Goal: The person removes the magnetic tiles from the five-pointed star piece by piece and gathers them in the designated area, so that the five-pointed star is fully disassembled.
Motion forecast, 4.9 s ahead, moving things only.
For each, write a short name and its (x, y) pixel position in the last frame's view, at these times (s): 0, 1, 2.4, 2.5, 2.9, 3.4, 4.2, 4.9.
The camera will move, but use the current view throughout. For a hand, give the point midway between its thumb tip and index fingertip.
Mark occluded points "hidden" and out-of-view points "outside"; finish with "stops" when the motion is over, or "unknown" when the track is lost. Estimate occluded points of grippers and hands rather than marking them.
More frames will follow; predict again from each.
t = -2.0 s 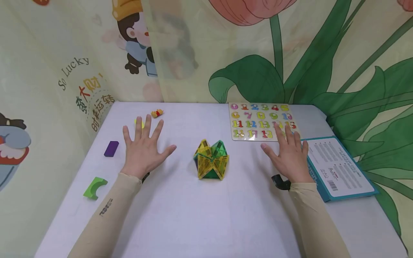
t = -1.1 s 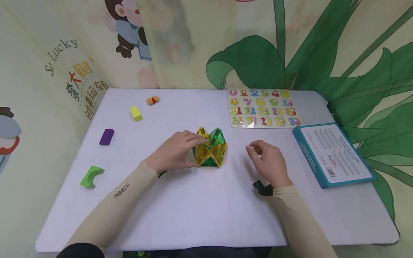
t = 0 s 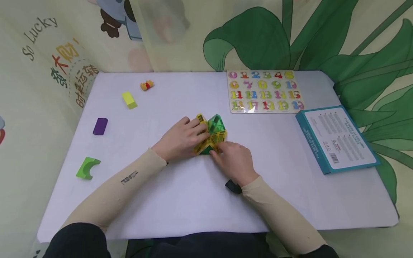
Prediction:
yellow triangular magnetic tile: (216, 142) (217, 142) (218, 148) (220, 150) (245, 148) (256, 136) (257, 141) (257, 141)
yellow triangular magnetic tile: (203, 146) (203, 146) (203, 146) (203, 146) (203, 146) (203, 146) (204, 144) (218, 158)
right hand: (213, 153) (213, 151) (221, 156) (224, 158) (251, 157) (254, 142) (209, 152) (230, 162)

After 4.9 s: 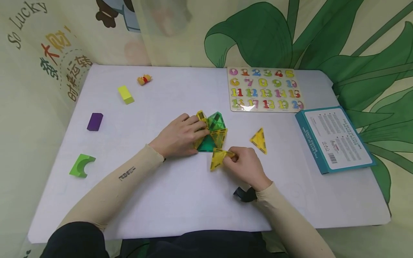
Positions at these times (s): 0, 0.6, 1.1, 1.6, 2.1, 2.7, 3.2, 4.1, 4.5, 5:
yellow triangular magnetic tile: (219, 158) (251, 170) (249, 171) (253, 170) stops
teal green triangular magnetic tile: (206, 145) (206, 145) (206, 145) (206, 145) (203, 146) (203, 146) (204, 146) (256, 152) (292, 167) (291, 170)
right hand: (231, 162) (264, 174) (250, 160) (207, 144) (206, 142) (207, 142) (207, 145) (259, 151) (295, 165) (301, 162)

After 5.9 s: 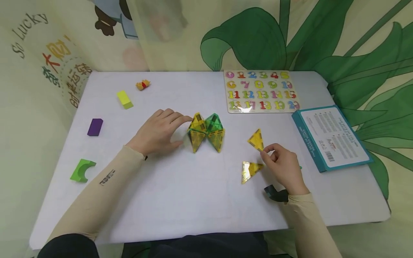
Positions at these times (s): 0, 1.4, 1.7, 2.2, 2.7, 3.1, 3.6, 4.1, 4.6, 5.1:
yellow and green magnetic tile star: (206, 130) (208, 130) (208, 130) (208, 129) (206, 129) (203, 126) (200, 125) (196, 122) (194, 121) (193, 121)
left hand: (185, 131) (199, 118) (201, 119) (199, 120) (196, 120) (192, 121) (187, 122) (184, 122) (181, 124) (179, 124)
right hand: (262, 155) (192, 158) (194, 154) (194, 150) (196, 150) (198, 149) (199, 147) (201, 144) (202, 140) (202, 139)

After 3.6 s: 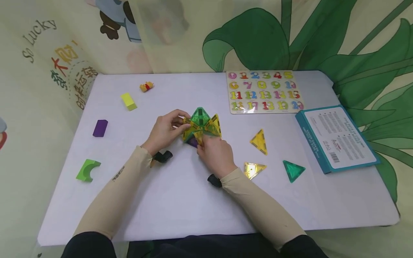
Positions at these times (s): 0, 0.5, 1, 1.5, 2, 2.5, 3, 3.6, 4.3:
yellow and green magnetic tile star: (201, 125) (198, 123) (195, 122) (194, 121) (195, 121) stops
yellow triangular magnetic tile: (199, 137) (200, 135) (201, 134) (201, 134) (201, 134) (202, 134) (208, 130) (230, 131) (230, 132)
left hand: (189, 122) (185, 123) (182, 125) (181, 125) (189, 136) stops
right hand: (201, 148) (202, 145) (204, 140) (204, 140) (202, 138) (201, 137) (210, 137) (236, 131) (198, 134)

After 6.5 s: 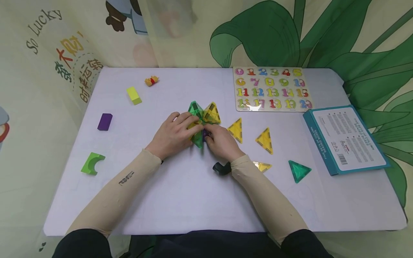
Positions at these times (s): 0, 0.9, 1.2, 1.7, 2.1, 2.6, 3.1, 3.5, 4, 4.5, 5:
green triangular magnetic tile: (198, 140) (199, 148) (185, 149) (153, 139) (147, 128) hidden hidden hidden hidden hidden hidden
purple triangular magnetic tile: (205, 134) (206, 141) (193, 152) (188, 168) (195, 179) (199, 178) stops
left hand: (196, 132) (194, 144) (185, 150) (150, 145) (140, 131) (171, 113) (193, 104) (197, 108) (196, 109) (194, 110) (190, 110)
right hand: (202, 133) (198, 143) (192, 151) (188, 167) (193, 174) (197, 170) (200, 164) (194, 145) (190, 139) stops

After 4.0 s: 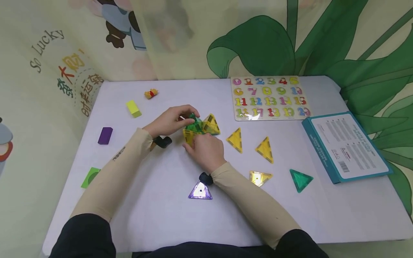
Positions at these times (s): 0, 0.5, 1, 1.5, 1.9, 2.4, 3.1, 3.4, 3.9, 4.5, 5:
yellow and green magnetic tile star: (201, 127) (199, 126) (197, 127) (194, 127) stops
left hand: (195, 119) (193, 120) (189, 120) (185, 122) (183, 124) (182, 127) (183, 128) (184, 128) (183, 128) (192, 139) (194, 140)
right hand: (189, 149) (191, 150) (192, 149) (197, 147) (201, 146) (204, 144) (204, 143) stops

